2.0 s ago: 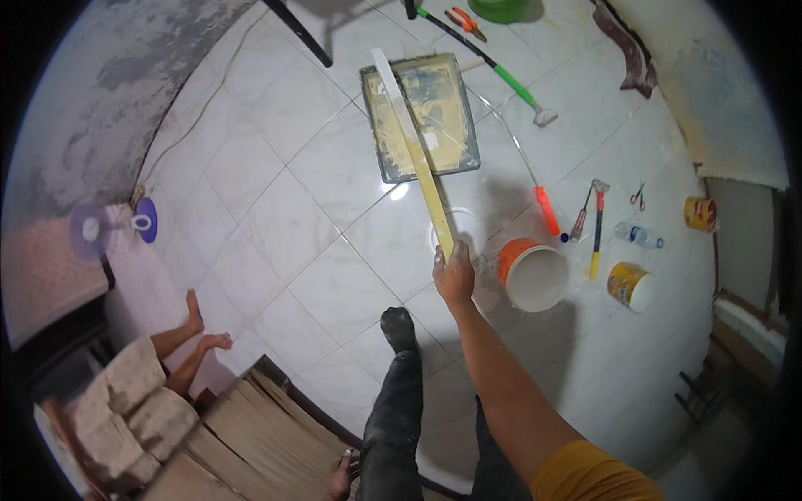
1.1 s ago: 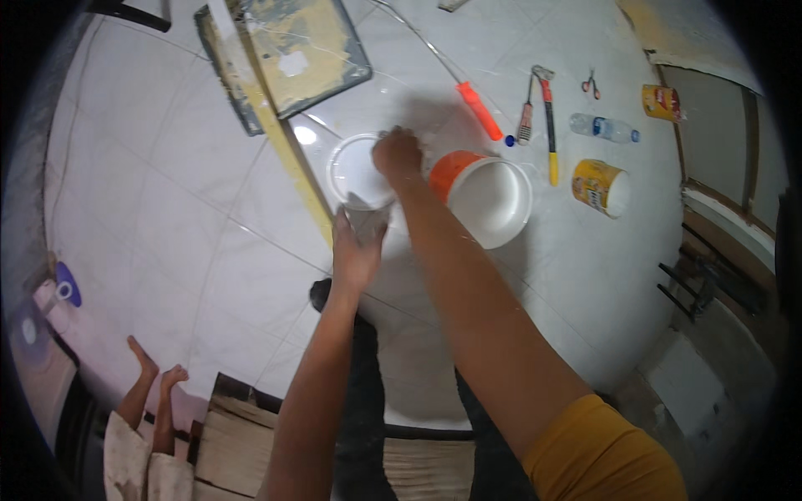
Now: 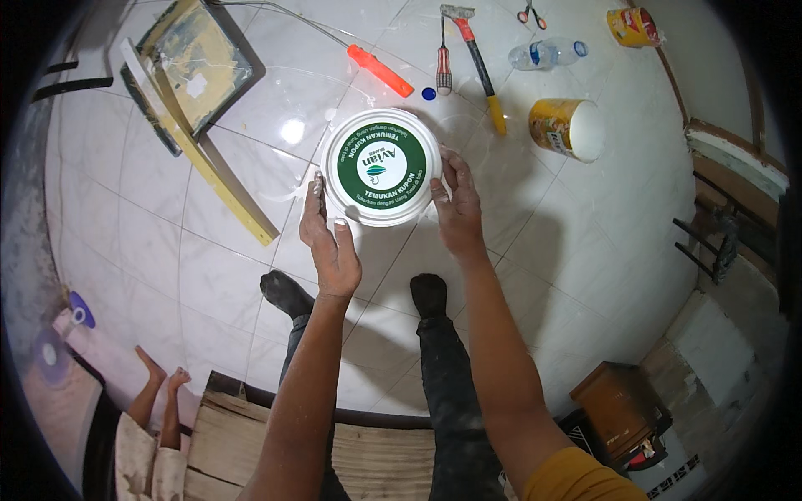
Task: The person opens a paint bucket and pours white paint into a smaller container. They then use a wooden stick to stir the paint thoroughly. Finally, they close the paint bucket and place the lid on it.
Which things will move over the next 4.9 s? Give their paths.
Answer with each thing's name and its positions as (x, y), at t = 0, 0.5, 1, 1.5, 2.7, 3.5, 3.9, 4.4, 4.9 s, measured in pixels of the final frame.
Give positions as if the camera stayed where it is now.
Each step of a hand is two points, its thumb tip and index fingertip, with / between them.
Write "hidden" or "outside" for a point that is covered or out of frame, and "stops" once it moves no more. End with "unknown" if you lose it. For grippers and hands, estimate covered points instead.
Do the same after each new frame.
white lid with green label: (381, 167) (382, 168) (382, 166) (382, 166) (190, 331) (152, 208) (139, 203) stops
orange and white paint bucket: (390, 162) (390, 162) (390, 162) (381, 164) (195, 299) (170, 203) (163, 191) stops
left hand: (340, 217)/(311, 184) (403, 217)/(333, 158) (416, 212)/(357, 128) (351, 169)/(321, 170) (167, 345)/(162, 351) (126, 212)/(133, 226) (162, 312)/(156, 314) (352, 413)/(313, 371) (602, 327)/(632, 270)
right hand: (430, 183)/(442, 151) (437, 167)/(449, 149) (427, 122)/(428, 128) (432, 138)/(437, 157) (192, 287)/(221, 297) (142, 188)/(173, 171) (328, 314)/(315, 298) (510, 444)/(509, 440) (593, 440)/(584, 435)

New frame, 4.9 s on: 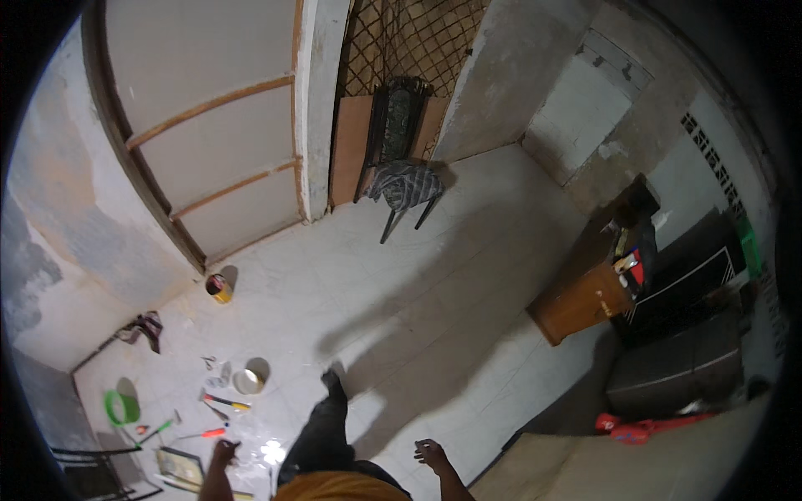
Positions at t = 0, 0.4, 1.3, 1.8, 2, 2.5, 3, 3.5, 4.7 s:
dark striped cloth: (406, 184) (406, 184) (407, 187) (408, 203) (401, 236) (347, 350) (285, 442) (244, 487) (244, 487)
left hand: (238, 455)/(233, 438) (312, 307)/(296, 304) (491, 335)/(502, 351) (477, 350)/(479, 360) (502, 367)/(503, 376) (506, 420)/(510, 421) (505, 432)/(507, 428) (432, 484)/(438, 480) outside
right hand: (417, 444)/(418, 445) (470, 414)/(471, 416) (414, 201)/(413, 191) (420, 197)/(417, 194) (406, 226)/(401, 223) (351, 332)/(342, 329) (321, 448)/(314, 444) (275, 387)/(273, 377) (224, 462)/(229, 450)

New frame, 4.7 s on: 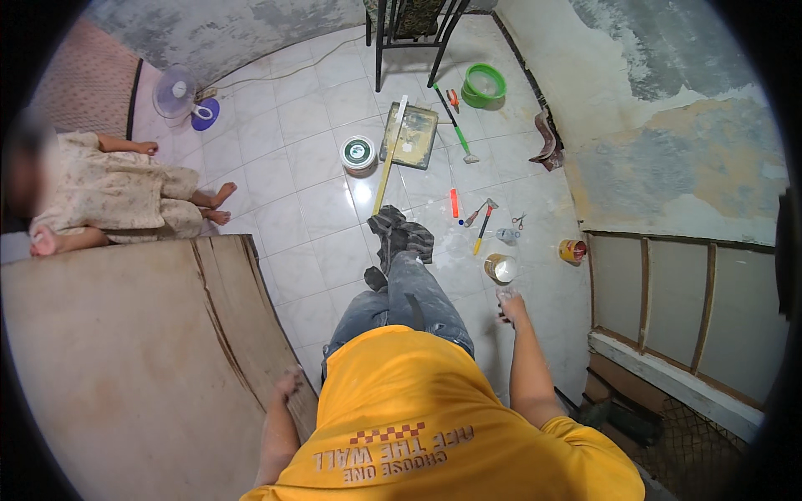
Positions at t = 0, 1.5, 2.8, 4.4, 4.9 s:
dark striped cloth: (400, 240) (400, 240) (400, 240) (442, 261) (435, 244)
left hand: (299, 370)/(298, 372) (315, 380)/(318, 380) (314, 297)/(307, 289) (368, 313)/(351, 298) (364, 313)/(344, 301)
right hand: (497, 291)/(501, 294) (475, 282)/(479, 289) (445, 295)/(458, 293) (428, 278)/(446, 269) (425, 247)/(449, 241)

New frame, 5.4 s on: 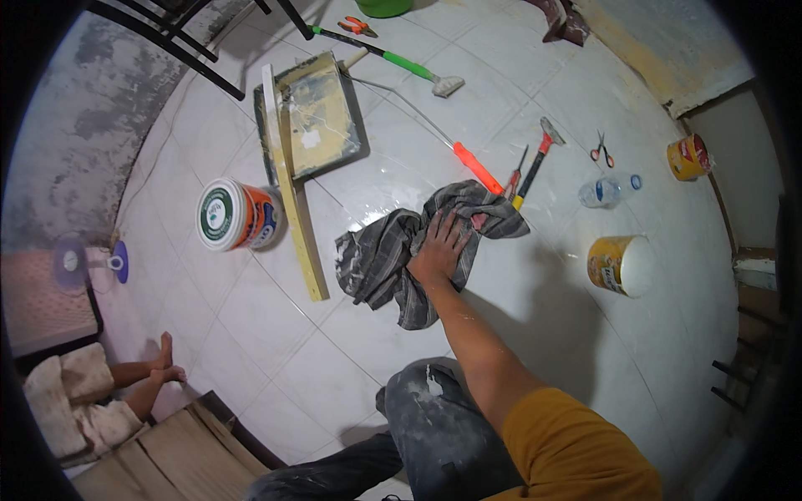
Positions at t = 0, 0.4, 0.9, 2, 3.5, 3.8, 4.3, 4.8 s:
dark striped cloth: (424, 248) (405, 219) (389, 185) (379, 230) (418, 264) (442, 295) (492, 273) (498, 363)
left hand: outside/(232, 498) (249, 399)/(242, 385) (334, 375)/(282, 358) (332, 372)/(281, 355) (319, 369)/(274, 348) (313, 365)/(272, 347) (328, 404)/(295, 375) (336, 437)/(299, 411)
right hand: (416, 249)/(443, 212) (401, 212)/(417, 171) (387, 183)/(379, 145) (363, 244)/(358, 204) (410, 284)/(423, 230) (444, 322)/(461, 280) (504, 282)/(529, 242) (478, 401)/(494, 369)

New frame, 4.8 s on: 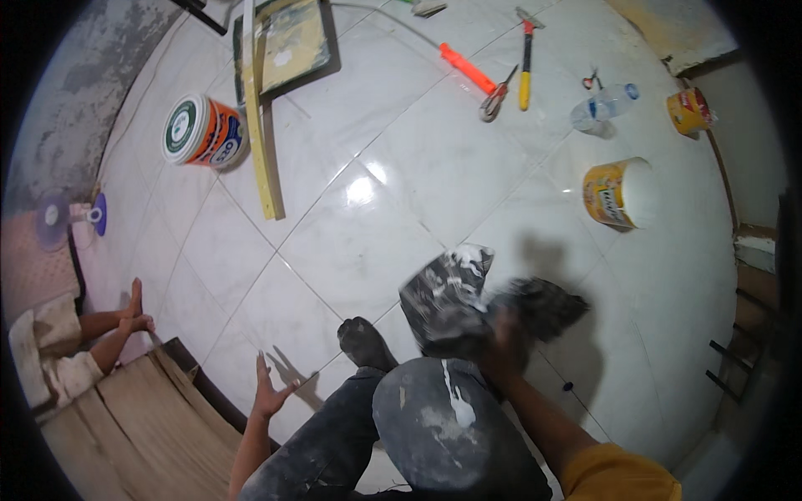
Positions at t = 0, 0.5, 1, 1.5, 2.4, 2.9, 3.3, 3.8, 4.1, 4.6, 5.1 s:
dark striped cloth: (482, 307) (372, 184) (498, 296) (347, 175) (483, 181) (591, 301) (418, 177) (432, 251) (368, 185) (514, 314) (544, 239)
left hand: (297, 384)/(259, 354) (289, 398)/(256, 383) (303, 388)/(275, 372) (295, 386)/(275, 372) (301, 384)/(277, 362) (319, 377)/(281, 356) (322, 380)/(288, 357) (321, 388)/(283, 359) (321, 393)/(279, 364) (309, 385)/(274, 357) (294, 373)/(265, 345)
right hand: (458, 350)/(477, 312) (391, 232)/(382, 208) (472, 351)/(485, 308) (327, 234)/(327, 188) (430, 231)/(453, 185) (553, 279)/(582, 292) (371, 215)/(393, 164) (407, 324)/(405, 268) (333, 221)/(341, 170) (493, 355)/(508, 324) (492, 237)/(540, 226)

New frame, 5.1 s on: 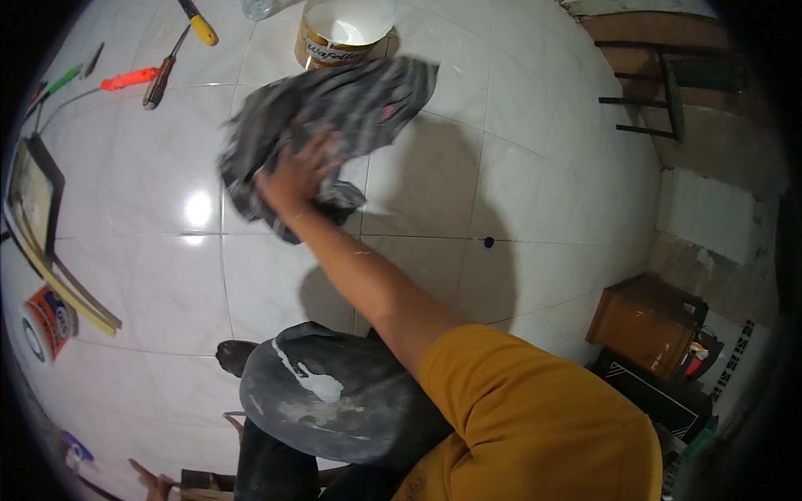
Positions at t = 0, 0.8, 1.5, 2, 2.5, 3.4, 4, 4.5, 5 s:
white lid with green label: (34, 336) (34, 336) (34, 336) (34, 336) (33, 350) (70, 374) (143, 367) (150, 302) (135, 233)
orange and white paint bucket: (49, 322) (49, 322) (49, 322) (49, 322) (47, 331) (84, 353) (154, 340) (164, 281) (156, 218)
dark striped cloth: (313, 138) (407, 107) (428, 104) stops
yellow tub with white interior: (343, 30) (343, 30) (222, 81) (153, 115) stops
left hand: (257, 421)/(223, 422) (259, 414)/(234, 412) (235, 403)/(224, 401) (157, 396)/(145, 401) unknown
right hand: (266, 179)/(302, 128) (429, 44)/(444, 48) (262, 46)/(269, 74) (151, 280)/(166, 272) (165, 213)/(180, 211) (157, 274)/(174, 256) (171, 345)/(172, 311) (151, 276)/(170, 268) (156, 203)/(166, 207)

